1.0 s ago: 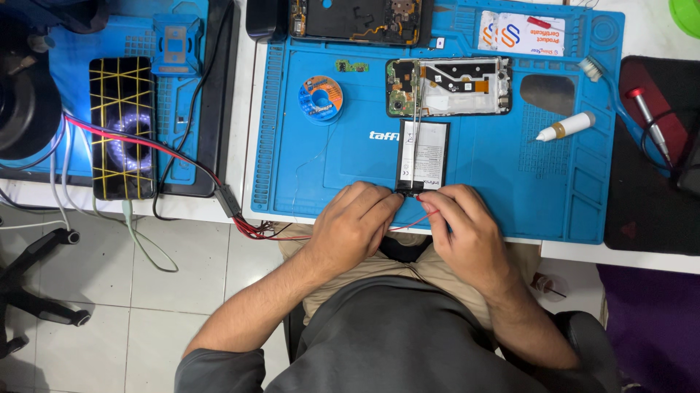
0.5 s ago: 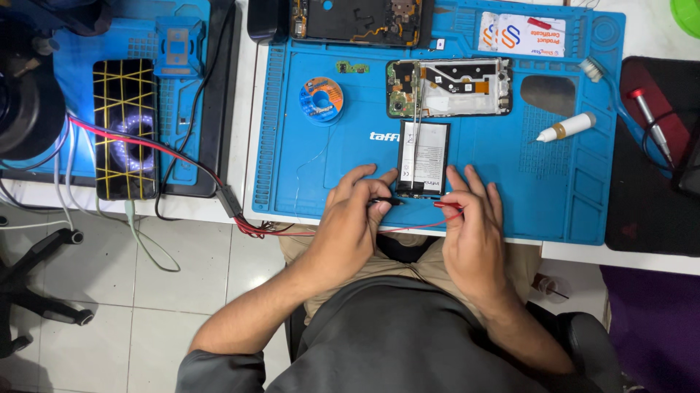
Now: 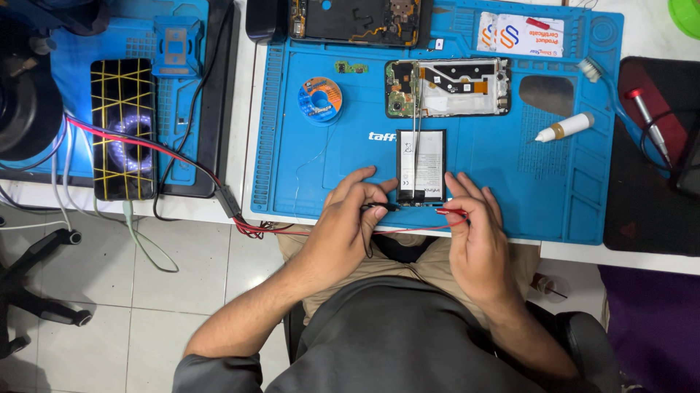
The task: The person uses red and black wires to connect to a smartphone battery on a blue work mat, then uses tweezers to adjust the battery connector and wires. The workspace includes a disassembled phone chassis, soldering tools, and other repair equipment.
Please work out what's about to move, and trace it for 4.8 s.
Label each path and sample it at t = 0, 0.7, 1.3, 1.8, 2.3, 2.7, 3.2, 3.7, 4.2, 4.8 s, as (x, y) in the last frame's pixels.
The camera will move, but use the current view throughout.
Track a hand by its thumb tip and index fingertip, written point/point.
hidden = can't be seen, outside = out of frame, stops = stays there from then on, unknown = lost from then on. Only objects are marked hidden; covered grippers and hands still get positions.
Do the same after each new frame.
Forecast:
red wire with clip: (452, 213) (432, 210) (430, 211) (428, 209) (428, 209) (425, 211) (442, 227) (422, 221) stops
black wire with clip: (382, 206) (403, 203) (402, 204) (402, 203) (402, 202) (401, 202) (385, 214) (396, 215) stops
left hand: (383, 209)/(380, 200) (399, 218)/(397, 207) (403, 219)/(399, 213) (399, 219)/(401, 210) (398, 220)/(401, 209) (397, 221)/(400, 211) (386, 221)/(382, 218) (392, 227)/(390, 218) stops
right hand: (449, 209)/(451, 206) (429, 209)/(435, 200) (424, 213)/(431, 200) (425, 213)/(429, 200) (424, 215)/(427, 201) (423, 216)/(427, 201) (439, 224)/(445, 223) (423, 222)/(431, 218) (421, 223)/(425, 217) (418, 225)/(421, 218)

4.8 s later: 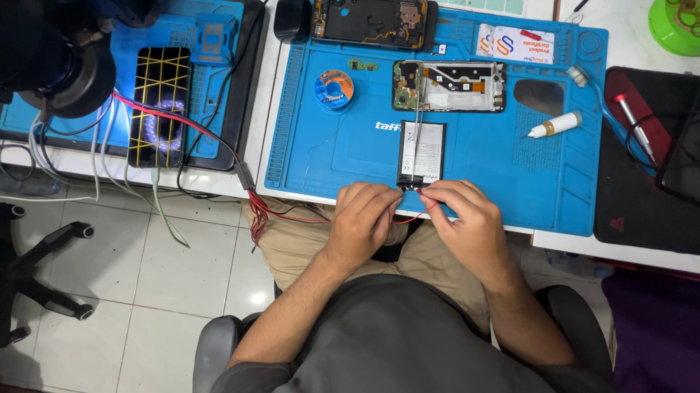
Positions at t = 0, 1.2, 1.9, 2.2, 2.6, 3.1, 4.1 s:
red wire with clip: (424, 198) (457, 201) (448, 190) (436, 190) (429, 191) stops
black wire with clip: (401, 190) (382, 187) (388, 192) (399, 184) (405, 187) stops
left hand: (397, 203)/(398, 192) (388, 193)/(384, 186) (394, 197)/(391, 185) (397, 188)/(394, 179) (397, 194)/(402, 183) (388, 196)/(403, 185) (388, 198)/(403, 186)
right hand: (424, 198)/(427, 190) (450, 201)/(457, 197) (444, 192)/(453, 187) (440, 186)/(443, 183) (441, 183)/(438, 183) (440, 185)/(434, 183) (437, 185)/(432, 184)

